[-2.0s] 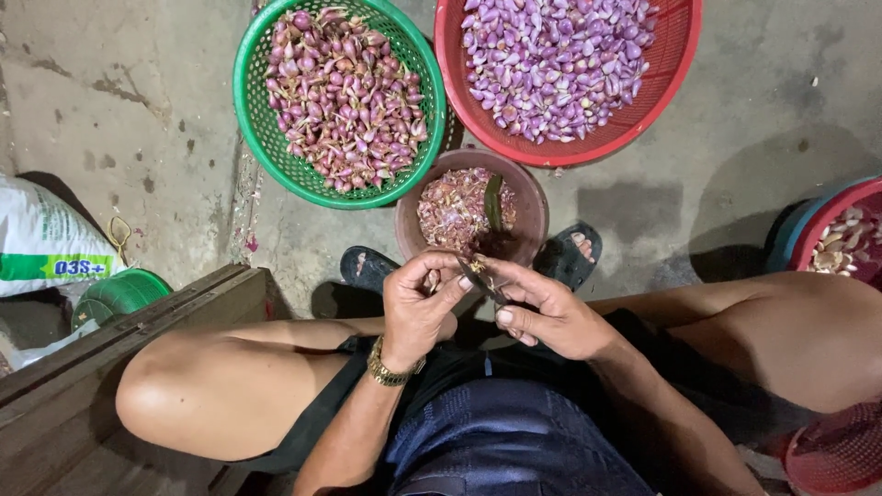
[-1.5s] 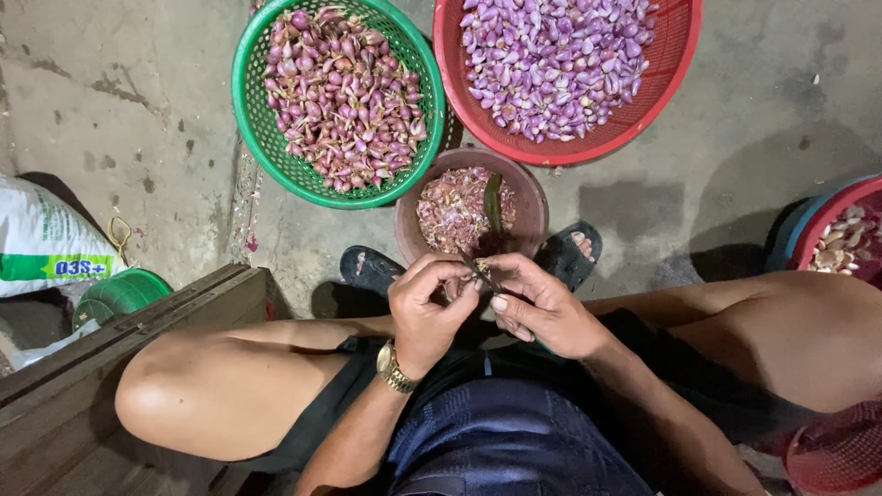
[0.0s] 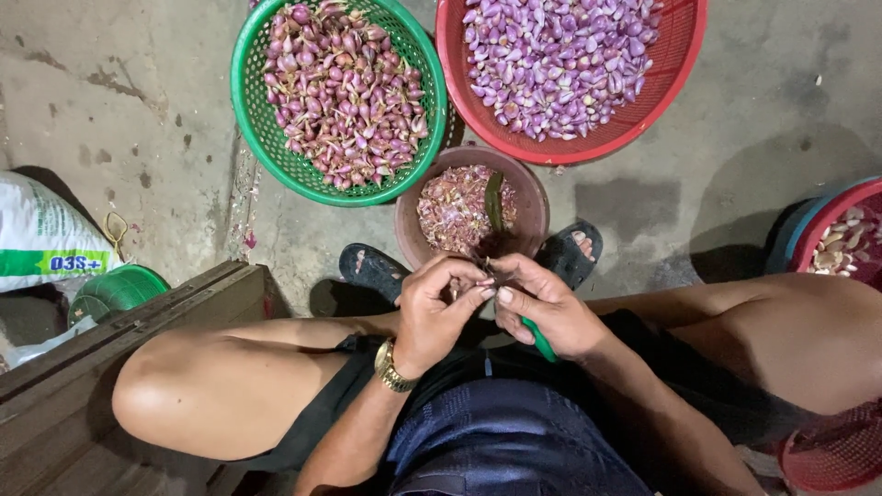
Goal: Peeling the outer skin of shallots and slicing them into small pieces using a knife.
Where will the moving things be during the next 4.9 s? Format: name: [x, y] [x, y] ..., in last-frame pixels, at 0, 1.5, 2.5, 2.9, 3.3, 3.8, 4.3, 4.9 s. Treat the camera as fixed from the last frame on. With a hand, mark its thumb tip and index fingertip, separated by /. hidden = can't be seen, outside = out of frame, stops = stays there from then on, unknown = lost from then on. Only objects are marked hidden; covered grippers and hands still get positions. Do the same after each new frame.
green-handled knife: [521, 314] [503, 298] [510, 305] [514, 306] [518, 310] [516, 284] [509, 299] [510, 292]
small purple shallot: [482, 282] [465, 269] [469, 268] [473, 266] [463, 268] hidden hidden hidden
left hand: [492, 288]/[481, 280] [466, 278]/[458, 257] [468, 278]/[458, 258] [471, 278]/[463, 254] [464, 272]/[458, 258] [489, 195]/[483, 191] [464, 248]/[470, 222] [463, 265]/[458, 239]
right hand: [507, 292]/[486, 266] [501, 303]/[477, 263] [508, 307]/[483, 258] [508, 300]/[486, 258] [508, 296]/[493, 253] [509, 248]/[497, 227] [488, 280]/[492, 241] [510, 280]/[489, 242]

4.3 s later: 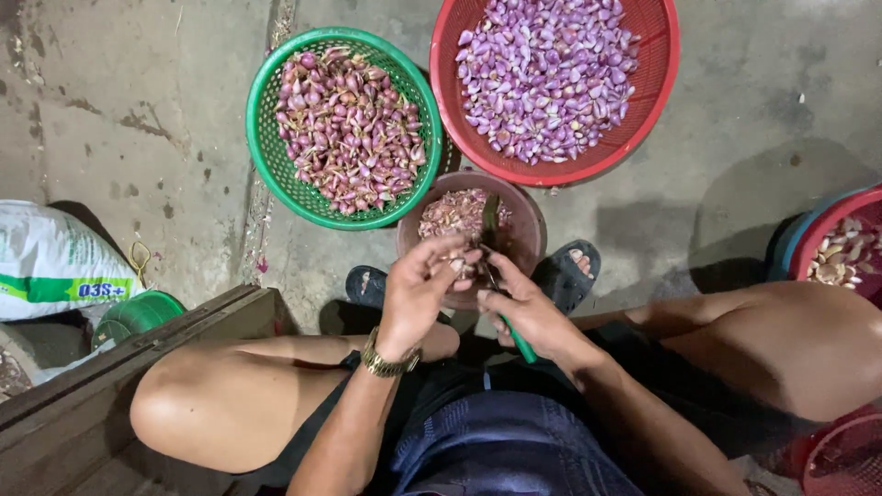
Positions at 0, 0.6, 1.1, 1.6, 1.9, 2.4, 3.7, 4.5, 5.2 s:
small purple shallot: [459, 265] [457, 269] [460, 274] [457, 278] [457, 281] [450, 269] [462, 283] stops
left hand: [457, 263]/[463, 238] [457, 279]/[453, 254] [455, 279]/[455, 269] [462, 284]/[454, 279] [460, 284]/[455, 285] [444, 272]/[452, 260] [465, 287]/[455, 280] stops
right hand: [484, 293]/[488, 256] [502, 291]/[480, 256] [492, 309]/[468, 265] [494, 316]/[471, 271] [495, 313]/[471, 271] [504, 294]/[487, 257] [498, 313]/[475, 277] [498, 313]/[474, 269] [496, 315]/[471, 278]

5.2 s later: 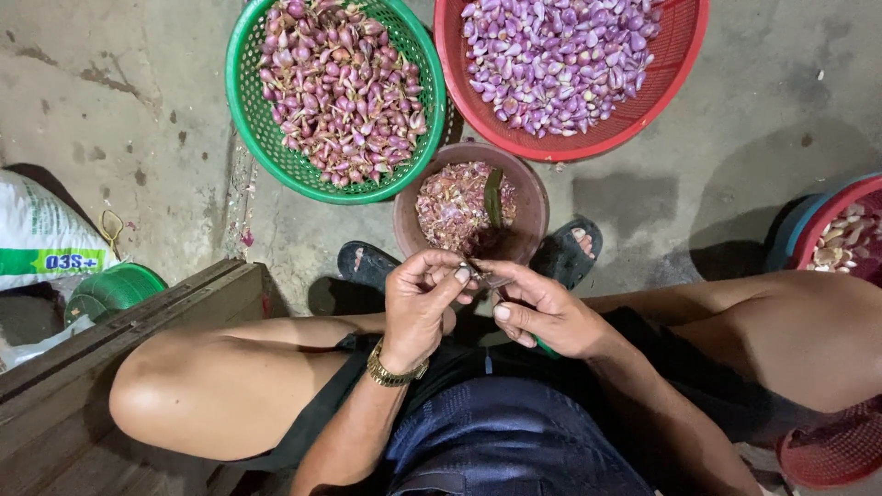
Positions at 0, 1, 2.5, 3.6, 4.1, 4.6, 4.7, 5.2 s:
green-handled knife: [507, 303] [507, 304] [510, 305] [524, 279] [527, 262] [507, 259] [501, 266] [505, 283]
left hand: [465, 273]/[458, 263] [465, 270]/[459, 259] [471, 274]/[464, 251] [463, 240]/[457, 229] [361, 99]/[356, 90] [335, 70]/[338, 68] [330, 82]/[335, 77] [442, 221]/[437, 199]
right hand: [503, 308]/[478, 267] [501, 310]/[475, 263] [497, 307]/[478, 243] [513, 261]/[506, 218] [492, 268]/[496, 271] [480, 268]/[486, 277] [482, 266]/[482, 255] [502, 274]/[484, 230]

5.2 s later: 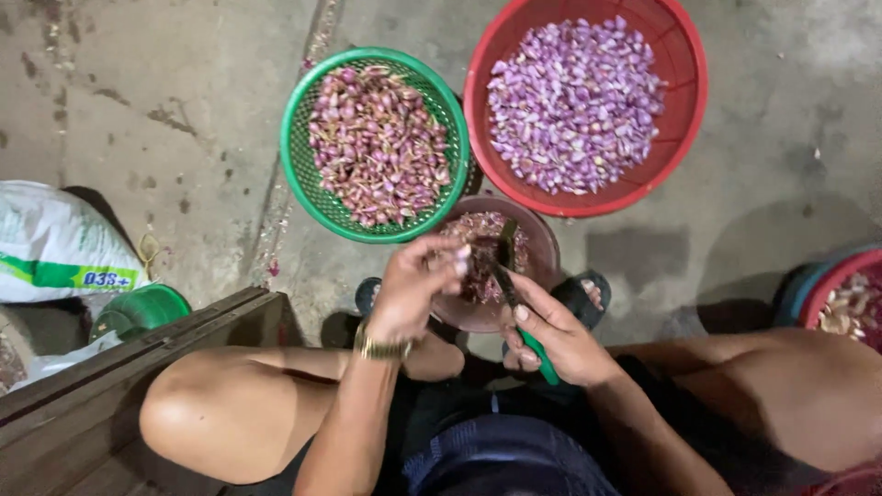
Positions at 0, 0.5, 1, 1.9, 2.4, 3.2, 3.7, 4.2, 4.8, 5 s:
green-handled knife: [521, 320] [518, 337] [519, 335] [533, 341] [532, 344] [530, 344] [523, 334] [538, 347] stops
small purple shallot: [462, 255] [484, 303] [490, 309] [473, 287] [477, 295] [493, 308] [496, 312] [496, 306] [491, 305] [481, 298]
left hand: [465, 258]/[460, 237] [481, 313]/[480, 298] [494, 317]/[483, 310] [472, 291]/[480, 271] [474, 301]/[464, 300] [498, 315]/[484, 308] [501, 316]/[488, 311] [493, 314]/[487, 298] [489, 312]/[485, 293] [478, 301]/[477, 280]
right hand: [519, 311]/[503, 269] [521, 349]/[499, 300] [520, 345]/[499, 303] [526, 334]/[508, 283] [524, 344]/[506, 292] [526, 348]/[504, 299] [524, 342]/[503, 304] [526, 331]/[512, 302] stops

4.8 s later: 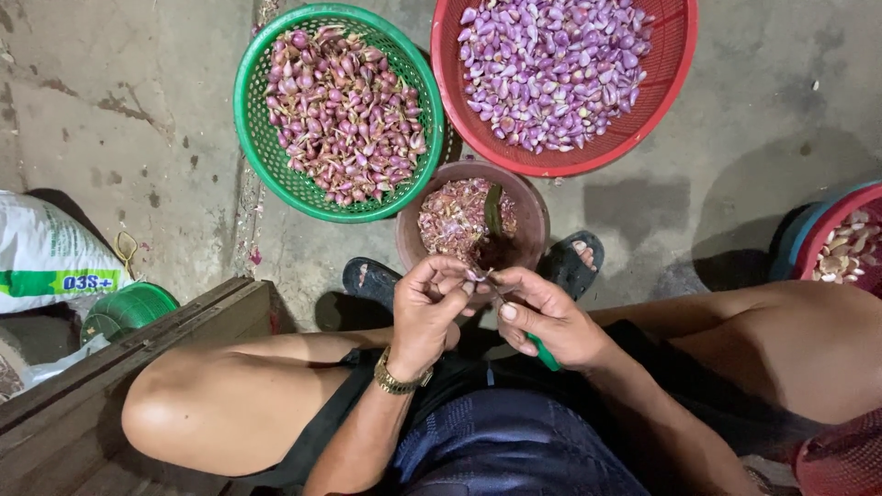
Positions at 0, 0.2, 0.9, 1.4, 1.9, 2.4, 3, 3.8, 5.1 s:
green-handled knife: [517, 317] [519, 315] [508, 311] [514, 313] [515, 314] [513, 307] [525, 291] [537, 249] [494, 279]
left hand: [470, 286]/[464, 267] [457, 276]/[454, 254] [468, 283]/[456, 265] [468, 282]/[456, 263] [474, 285]/[461, 263] [464, 278]/[451, 275] [513, 176]/[496, 140] [468, 314]/[476, 305] [404, 189]/[399, 172]
right hand: [506, 306]/[492, 276] [512, 306]/[497, 274] [501, 315]/[478, 266] [505, 307]/[484, 265] [506, 311]/[484, 268] [502, 299]/[486, 259] [520, 261]/[512, 234] [512, 274]/[507, 258] [492, 278]/[475, 242]

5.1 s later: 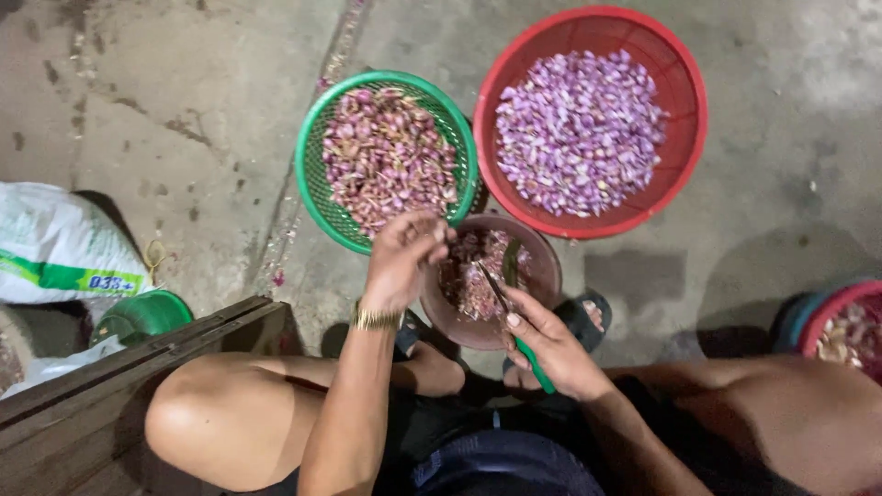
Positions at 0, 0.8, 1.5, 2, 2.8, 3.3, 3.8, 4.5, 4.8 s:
green-handled knife: [514, 325] [531, 353] [520, 355] [525, 355] [537, 365] [536, 365] [529, 360] stops
small purple shallot: [448, 236] [490, 322] [487, 328] [500, 333] [500, 320] [485, 317] [499, 330] [490, 320] [492, 322]
left hand: [439, 231]/[436, 215] [487, 330]/[485, 314] [486, 334]/[482, 319] [504, 334]/[496, 329] [496, 330]/[492, 309] [477, 313]/[476, 304] [506, 336]/[495, 328] [488, 329]/[485, 312] [489, 327]/[488, 310]
right hand: [512, 323]/[498, 287] [531, 352]/[514, 311] [524, 370]/[505, 321] [523, 360]/[503, 320] [527, 347]/[515, 313] [529, 363]/[515, 309] [522, 357]/[503, 322] stops

